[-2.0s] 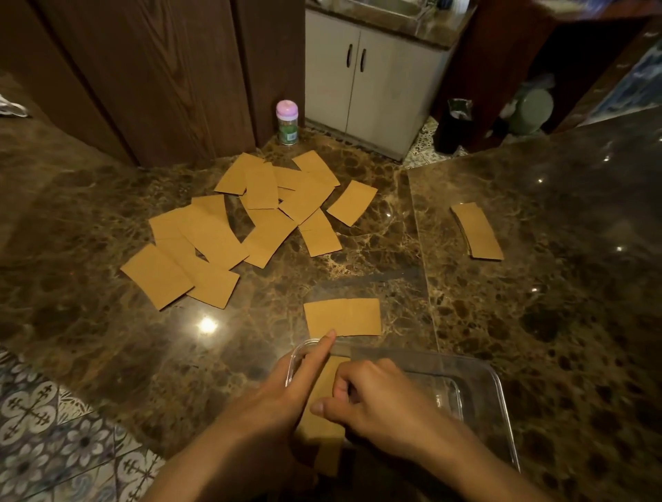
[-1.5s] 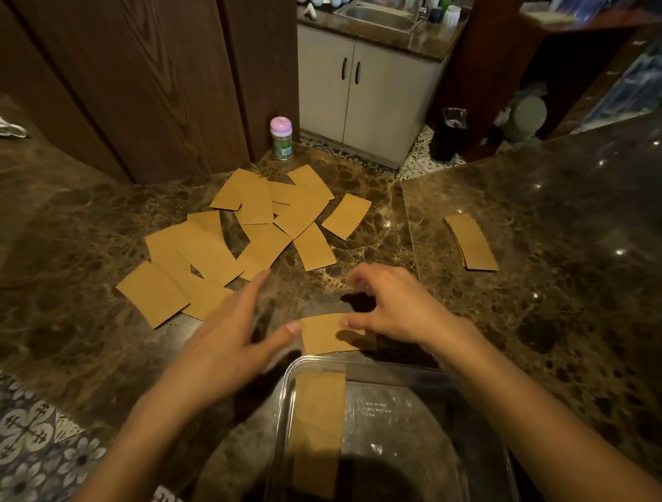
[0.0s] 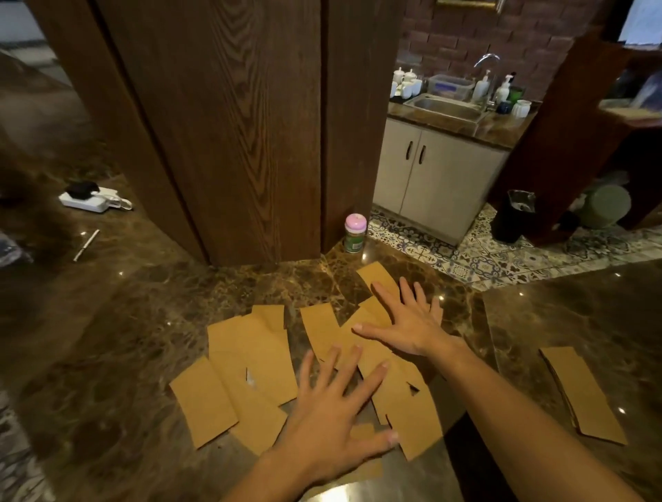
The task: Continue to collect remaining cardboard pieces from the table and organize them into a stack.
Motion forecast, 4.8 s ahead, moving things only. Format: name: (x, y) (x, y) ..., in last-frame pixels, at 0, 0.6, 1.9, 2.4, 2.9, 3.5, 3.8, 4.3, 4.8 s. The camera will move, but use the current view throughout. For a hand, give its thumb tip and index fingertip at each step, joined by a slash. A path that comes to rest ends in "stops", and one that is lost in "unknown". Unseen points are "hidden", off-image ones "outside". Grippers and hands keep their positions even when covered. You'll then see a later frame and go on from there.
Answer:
stack of brown cardboard sleeves: (357, 336) (364, 369) (481, 370) (474, 440) (485, 430) (513, 445) (531, 434) (520, 443) (548, 450)
stack of brown cardboard sleeves: (204, 401) (258, 416) (311, 461) stops
left hand: (394, 426)/(382, 356) (354, 420)/(337, 370) (407, 361)/(409, 354) (491, 473)/(470, 415) (493, 459)/(475, 406) (518, 472)/(507, 420) (474, 425)/(467, 377) (513, 408)/(491, 373) (509, 416)/(522, 406)
right hand: (354, 325)/(374, 282) (396, 404)/(404, 350) (545, 322)/(550, 309) (502, 390)/(532, 340) (545, 422)/(534, 396) (555, 450)/(543, 412) (614, 433)/(590, 394) (574, 460)/(538, 405) (655, 459)/(599, 401)

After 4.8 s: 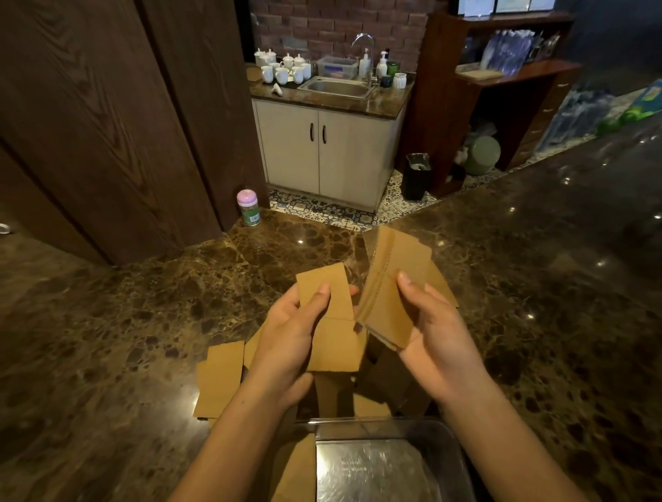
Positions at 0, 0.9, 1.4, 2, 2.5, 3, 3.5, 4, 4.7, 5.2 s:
stack of brown cardboard sleeves: (362, 302) (316, 330) (327, 330) (294, 331) (293, 336) (312, 314) (299, 326) (294, 334) (324, 334) (290, 329)
left hand: (327, 285)/(342, 280) (296, 268)/(337, 276) (315, 279)/(347, 280) (311, 312)/(311, 307) (311, 315)/(307, 304) (301, 282)/(310, 266) (315, 306)/(316, 269) (283, 285)/(307, 283) (345, 309)/(334, 281) (300, 289)/(299, 279)
right hand: (400, 278)/(381, 260) (311, 407)/(313, 321) (317, 399)/(319, 303) (330, 369)/(362, 312) (359, 340)/(356, 333) (348, 333)/(337, 327) (361, 330)/(344, 298) (375, 399)/(355, 359) (382, 305)/(379, 287) (339, 357)/(366, 324)

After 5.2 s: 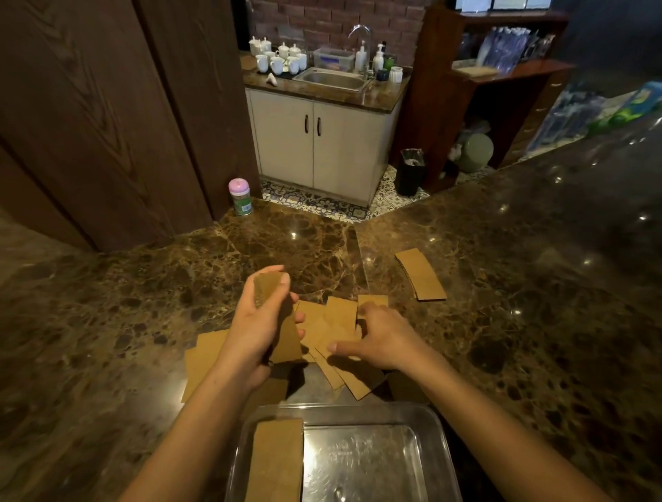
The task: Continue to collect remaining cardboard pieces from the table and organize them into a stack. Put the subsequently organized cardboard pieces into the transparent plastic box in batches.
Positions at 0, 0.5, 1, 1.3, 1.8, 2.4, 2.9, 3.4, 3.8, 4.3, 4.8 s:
stack of brown cardboard sleeves: (279, 316) (261, 334) (277, 337) (272, 337) (304, 310) (312, 348) (335, 364) (344, 370) (312, 379) (315, 438) (339, 496)
left hand: (291, 276)/(289, 266) (275, 295)/(270, 285) (285, 308)/(272, 288) (287, 308)/(275, 289) (315, 297)/(297, 259) (331, 308)/(332, 289) (342, 320)/(354, 294) (349, 345)/(357, 305) (317, 336)/(321, 285) (309, 391)/(328, 348) outside/(291, 498)
right hand: (328, 345)/(356, 313) (342, 353)/(354, 331) (319, 372)/(342, 326) (326, 342)/(338, 315) (333, 298)/(326, 283) (377, 308)/(372, 276) (344, 352)/(353, 294) (352, 475)/(354, 359) (303, 499)/(325, 371) outside/(321, 445) outside/(337, 491)

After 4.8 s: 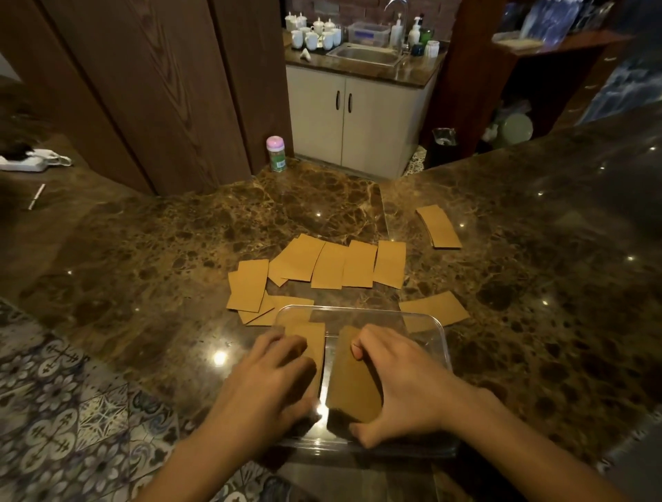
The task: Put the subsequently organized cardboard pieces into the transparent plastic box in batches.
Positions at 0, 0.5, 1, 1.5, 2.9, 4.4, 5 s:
stack of brown cardboard sleeves: (353, 381) (334, 380) (334, 370) stops
stack of brown cardboard sleeves: (247, 286) (247, 286) (247, 286) (247, 286) (250, 280) (348, 228) (326, 236)
brown cardboard sleeve: (434, 312) (434, 312) (434, 312) (434, 312) (424, 310) (378, 230) (408, 230)
left hand: (322, 410)/(314, 372) (321, 406)/(319, 351) (312, 438)/(303, 373) (315, 406)/(332, 345) (276, 295)/(226, 266) (347, 237)/(335, 208) (316, 223)/(331, 213)
right hand: (348, 433)/(351, 358) (333, 431)/(330, 358) (326, 414)/(329, 349) (333, 418)/(331, 352) (432, 334)/(414, 280) (372, 211)/(374, 193) (411, 215)/(406, 196)

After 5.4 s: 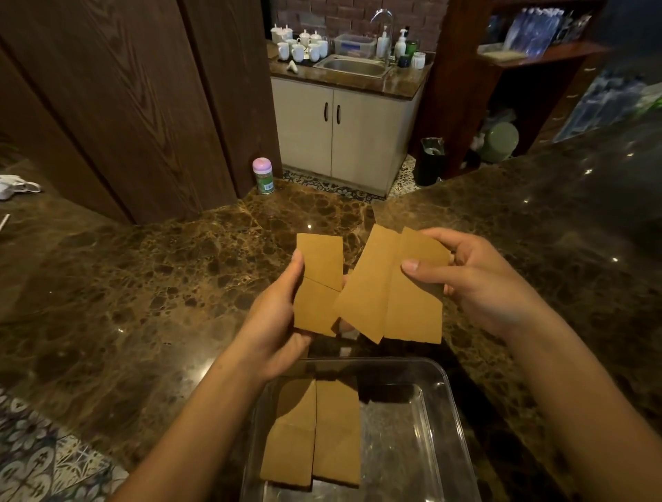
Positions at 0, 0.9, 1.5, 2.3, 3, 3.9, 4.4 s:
stack of brown cardboard sleeves: (319, 284) (334, 284) (330, 289) (291, 271) (199, 338) (294, 297) (297, 297)
brown cardboard sleeve: (283, 358) (283, 358) (283, 358) (283, 358) (263, 343) (310, 292) hidden
brown cardboard sleeve: (414, 287) (387, 323) (371, 282) hidden hidden hidden hidden
left hand: (305, 254)/(341, 257) (346, 280)/(359, 275) (351, 266)/(346, 235) (267, 229)/(294, 220) (216, 309)/(208, 299) (298, 272)/(300, 251) (294, 250)/(315, 251)
right hand: (411, 267)/(399, 240) (385, 336)/(358, 305) (392, 269)/(395, 265) (298, 325)/(309, 279) (269, 359)/(265, 331) (329, 297)/(304, 285) (303, 333)/(294, 292)

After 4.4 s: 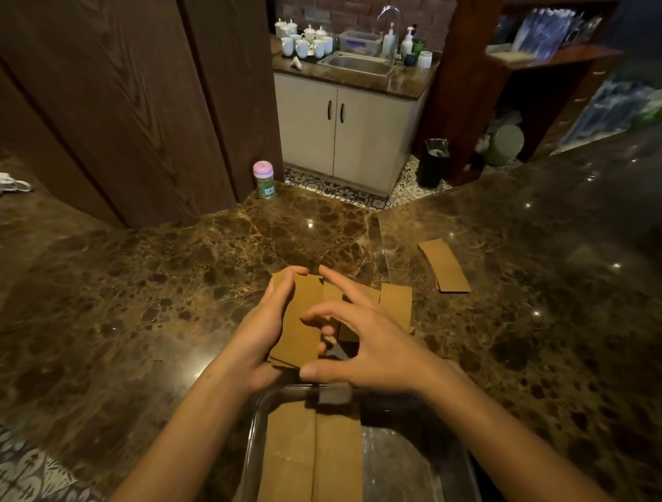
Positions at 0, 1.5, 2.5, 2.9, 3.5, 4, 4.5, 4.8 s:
stack of brown cardboard sleeves: (298, 321) (274, 315) (299, 308) (279, 317) (315, 315) (307, 311) (294, 289) (303, 298)
brown cardboard sleeve: (366, 297) (366, 297) (366, 297) (364, 321) (344, 294) (357, 295) (354, 319) (343, 294)
left hand: (296, 270)/(318, 270) (291, 293)/(287, 275) (307, 274)/(313, 258) (282, 274)/(293, 272) (345, 305)/(328, 267) (337, 321)/(321, 264) (333, 293)/(305, 244) (328, 275)/(314, 246)
right hand: (304, 364)/(295, 317) (391, 346)/(399, 272) (339, 297)/(353, 255) (361, 340)/(374, 271) (342, 339)/(336, 308) (370, 273)/(365, 236) (346, 311)/(359, 324) (337, 291)/(356, 326)

